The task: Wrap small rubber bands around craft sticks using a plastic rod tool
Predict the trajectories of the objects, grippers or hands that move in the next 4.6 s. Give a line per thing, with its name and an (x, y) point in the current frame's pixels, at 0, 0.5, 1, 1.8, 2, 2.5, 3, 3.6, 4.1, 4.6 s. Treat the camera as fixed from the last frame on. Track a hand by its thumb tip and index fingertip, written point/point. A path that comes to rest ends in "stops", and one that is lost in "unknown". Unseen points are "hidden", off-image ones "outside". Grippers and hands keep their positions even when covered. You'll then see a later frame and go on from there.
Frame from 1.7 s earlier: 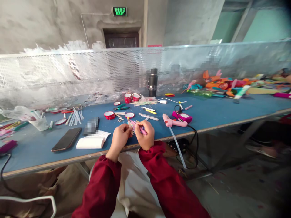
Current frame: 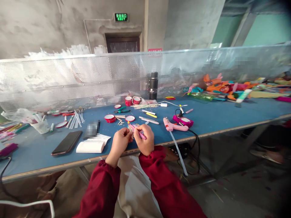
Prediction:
pink pen-shaped plastic tool: (138, 132) (140, 132) (143, 129) (145, 130) (144, 130) (144, 126) (141, 132) stops
right hand: (136, 129)/(136, 131) (138, 130)/(137, 130) (140, 129)/(137, 124) (143, 129)/(143, 124) (142, 128)/(142, 126) (142, 123)/(141, 123) (140, 129)/(140, 130) (140, 129)/(140, 132) stops

